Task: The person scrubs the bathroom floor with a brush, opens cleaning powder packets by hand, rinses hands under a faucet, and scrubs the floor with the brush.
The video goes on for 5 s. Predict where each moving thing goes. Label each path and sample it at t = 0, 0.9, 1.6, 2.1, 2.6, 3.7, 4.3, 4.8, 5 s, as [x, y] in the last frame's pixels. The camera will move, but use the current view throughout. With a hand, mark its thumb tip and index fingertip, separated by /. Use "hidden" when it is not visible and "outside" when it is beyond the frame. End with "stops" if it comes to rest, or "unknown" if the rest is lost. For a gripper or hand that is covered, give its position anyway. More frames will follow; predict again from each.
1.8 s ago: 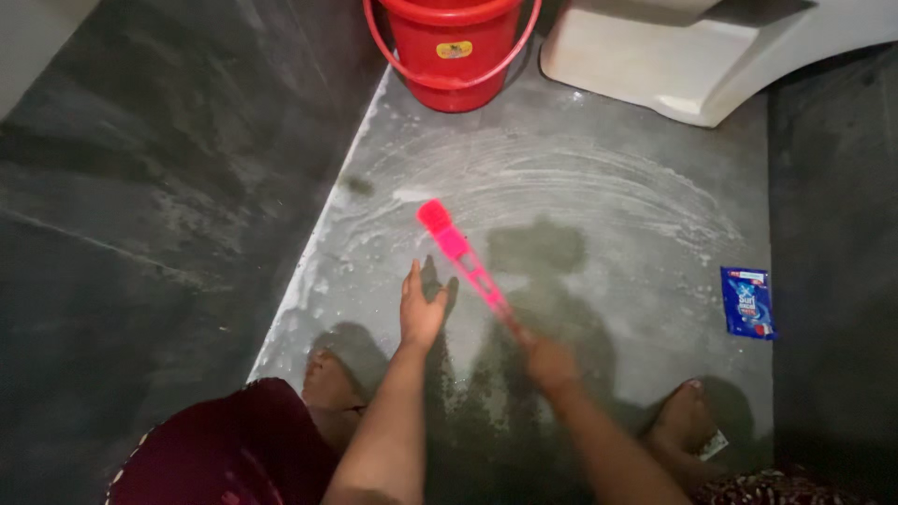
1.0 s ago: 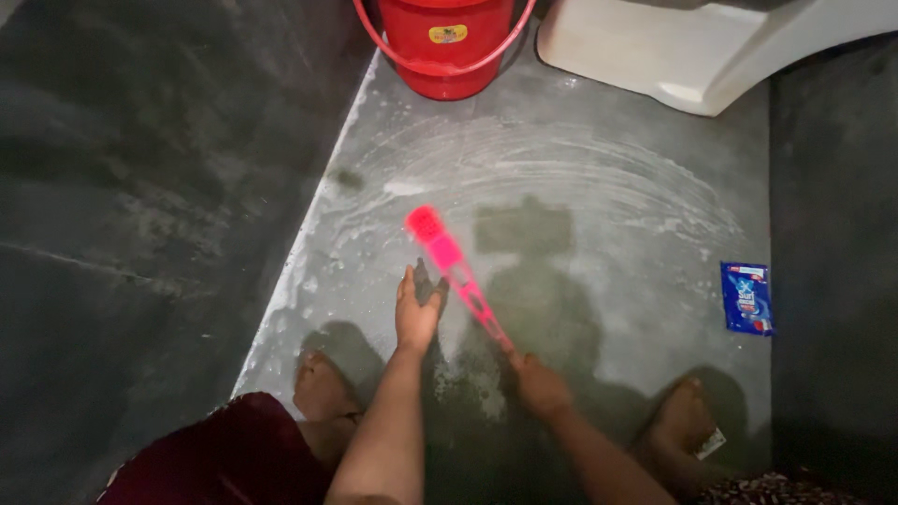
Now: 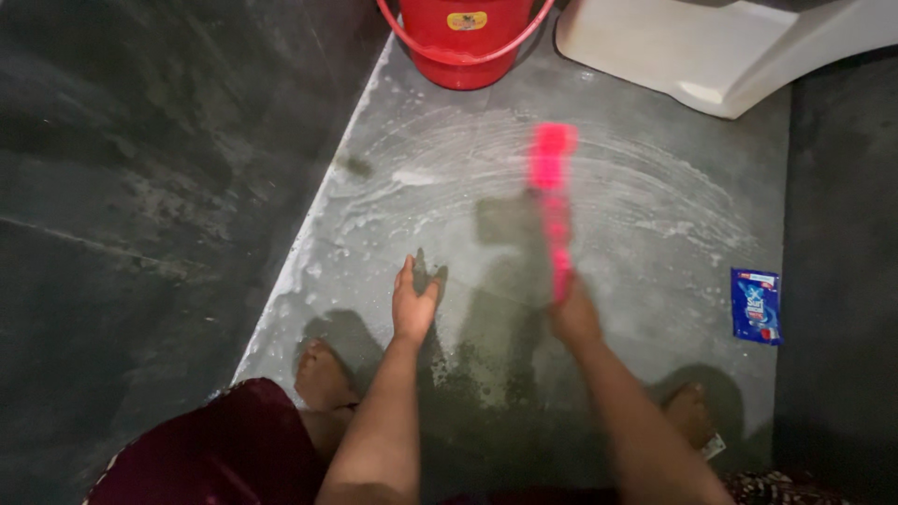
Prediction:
pink scrub brush: [554, 210] [610, 229] [480, 201] [428, 242] [461, 249] [496, 271] [464, 286] [638, 218] [722, 275]
left hand: [435, 280]/[406, 255] [434, 281]/[407, 256] [415, 277]/[404, 253] [411, 281]/[401, 259] [423, 280]/[416, 258] [419, 285]/[406, 262] stops
right hand: [553, 303]/[571, 273] [600, 313]/[618, 307] [520, 288]/[523, 261] [505, 298]/[508, 282] [535, 331]/[538, 299] [577, 348]/[580, 337] [489, 386]/[500, 368] [620, 282]/[620, 297] [680, 293]/[669, 302]

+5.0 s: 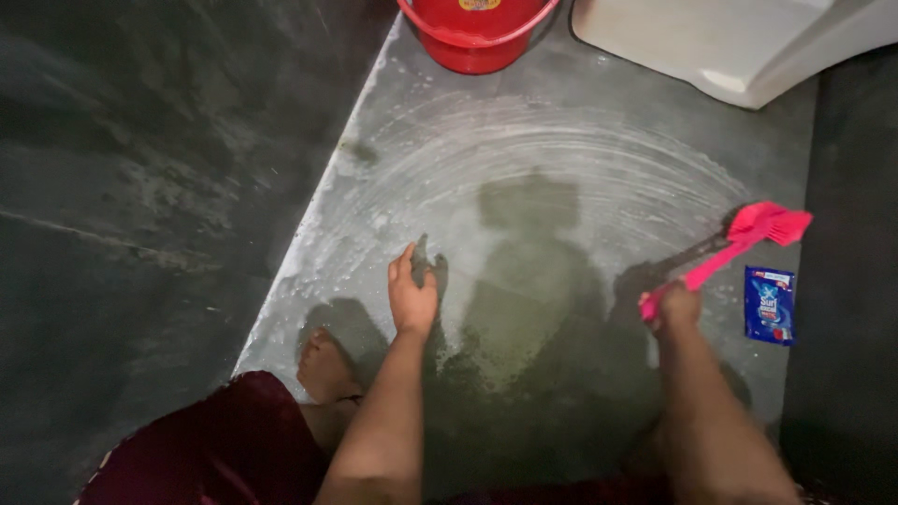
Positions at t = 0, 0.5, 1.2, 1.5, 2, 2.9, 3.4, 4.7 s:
pink scrub brush: [723, 257] [431, 231] [551, 233] [453, 253] [628, 298] [709, 233] [390, 228] [630, 225]
left hand: [427, 272]/[411, 243] [427, 265]/[411, 241] [444, 265]/[428, 239] [445, 270]/[429, 242] [440, 263]/[421, 237] [438, 269]/[421, 242] [444, 266]/[417, 233] [449, 281]/[426, 250]
right hand: [681, 275]/[670, 284] [497, 292]/[490, 285] [556, 322]/[562, 308] [524, 328]/[528, 311] [549, 377]/[562, 357] [631, 250]/[656, 239] [479, 273]/[463, 248] [619, 314]/[617, 309]

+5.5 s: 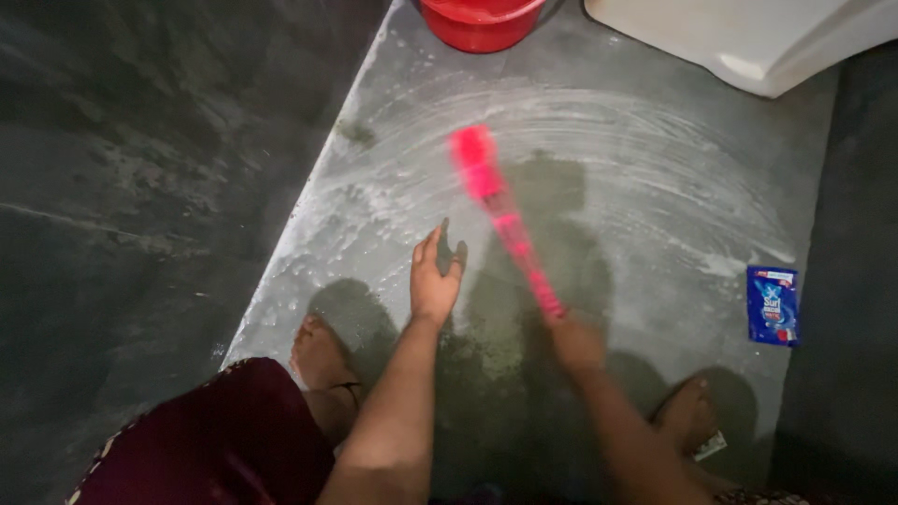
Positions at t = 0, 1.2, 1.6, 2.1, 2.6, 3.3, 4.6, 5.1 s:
pink scrub brush: [505, 224] [721, 174] [457, 169] [780, 229] [450, 229] [640, 205] [599, 205] [522, 173]
left hand: [457, 257]/[438, 226] [462, 278]/[443, 244] [482, 279]/[458, 242] [455, 274]/[428, 244] [464, 269]/[437, 235] [461, 266]/[439, 227] [441, 266]/[419, 236] [443, 259]/[419, 232]
right hand: [551, 322]/[557, 317] [658, 249]/[664, 231] [519, 269]/[504, 258] [713, 289]/[727, 275] [511, 337]/[498, 328] [597, 289]/[600, 282] [605, 309]/[598, 291] [523, 271]/[525, 262]

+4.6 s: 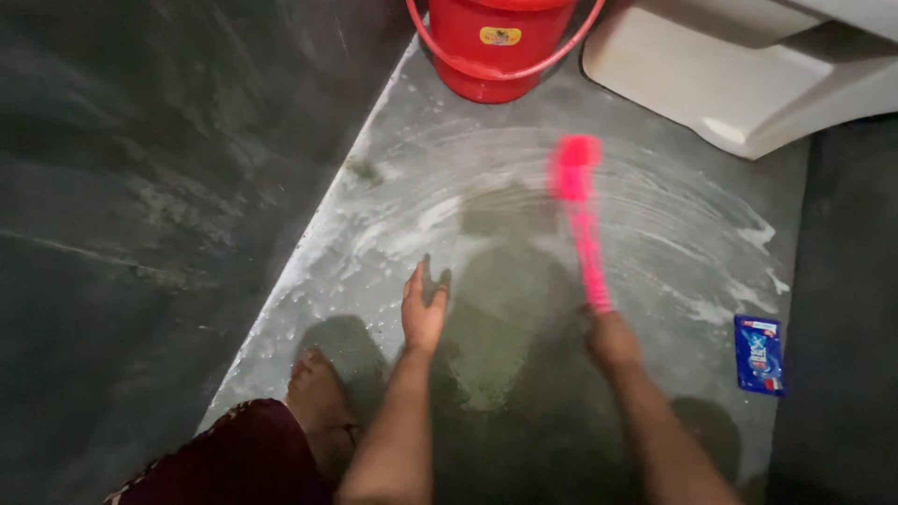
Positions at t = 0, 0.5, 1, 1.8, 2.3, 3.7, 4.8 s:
pink scrub brush: [584, 227] [512, 199] [610, 180] [624, 177] [467, 206] [674, 166] [439, 184]
left hand: [441, 288]/[419, 260] [443, 281]/[419, 255] [439, 285]/[414, 254] [437, 277]/[410, 247] [447, 280]/[423, 250] [421, 293]/[396, 267] [335, 255]/[296, 241]
right hand: [597, 325]/[589, 309] [518, 292]/[518, 283] [591, 275]/[599, 257] [611, 252]/[620, 235] [499, 295]/[501, 257] [648, 226]/[674, 218] [480, 225]/[478, 216]

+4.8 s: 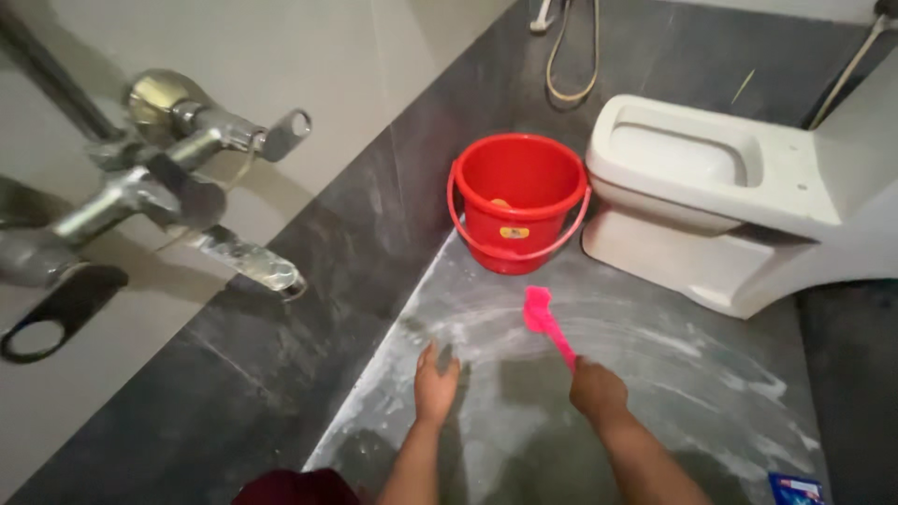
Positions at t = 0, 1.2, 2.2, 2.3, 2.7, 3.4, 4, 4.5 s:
pink scrub brush: [553, 330] [510, 213] [474, 298] [473, 295] [475, 276] [346, 380] [389, 366] [410, 441]
left hand: [455, 360]/[431, 339] [466, 321]/[446, 299] [403, 390]/[369, 385] [409, 404]/[373, 399] [413, 355]/[384, 354] [393, 378]/[365, 387] [462, 470]/[426, 493] outside
right hand: [581, 376]/[580, 367] [534, 266]/[539, 234] [516, 331]/[502, 307] [530, 315]/[511, 293] [538, 257]/[518, 256] [417, 340]/[393, 334] [440, 327]/[433, 324] [450, 411]/[449, 403]

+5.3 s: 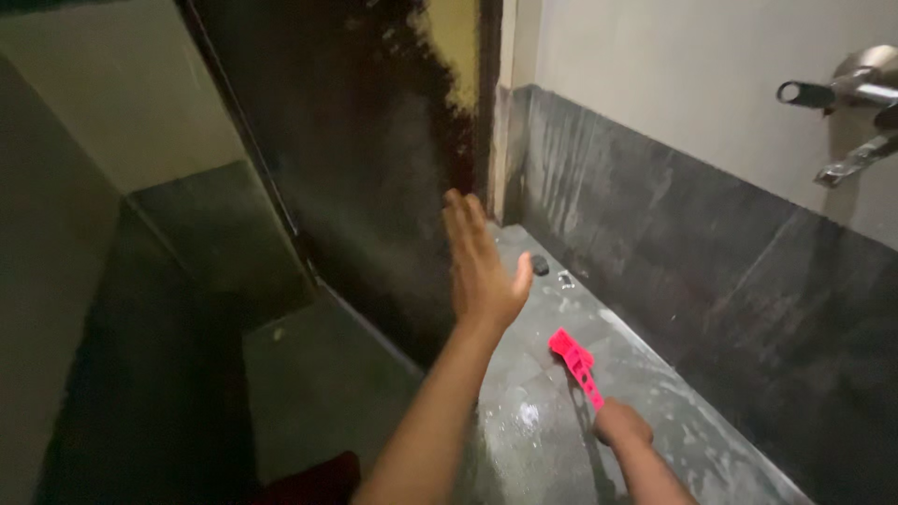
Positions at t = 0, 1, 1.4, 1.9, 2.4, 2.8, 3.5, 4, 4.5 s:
pink scrub brush: [579, 372] [437, 430] [542, 383] [514, 364] [507, 353] stops
dark brown door: [358, 168] [412, 219] stops
small white sachet: [565, 279] [565, 279] [565, 279] [565, 279] [565, 279] [593, 283] [533, 339] [504, 357] hidden
left hand: [524, 249]/[460, 194] [440, 452]/[430, 434] [460, 431]/[453, 410] [495, 395]/[475, 364] [501, 402]/[476, 363] [502, 395]/[473, 363] [481, 378]/[468, 362] [485, 328]/[479, 321] [508, 338]/[505, 337]
right hand: [603, 417]/[607, 407] [509, 501]/[499, 472] [581, 475]/[589, 453] [560, 409]/[570, 414] [570, 304]/[576, 291] [573, 298]/[576, 281] [542, 323]/[540, 321] [520, 351]/[518, 340] [506, 354]/[507, 356]

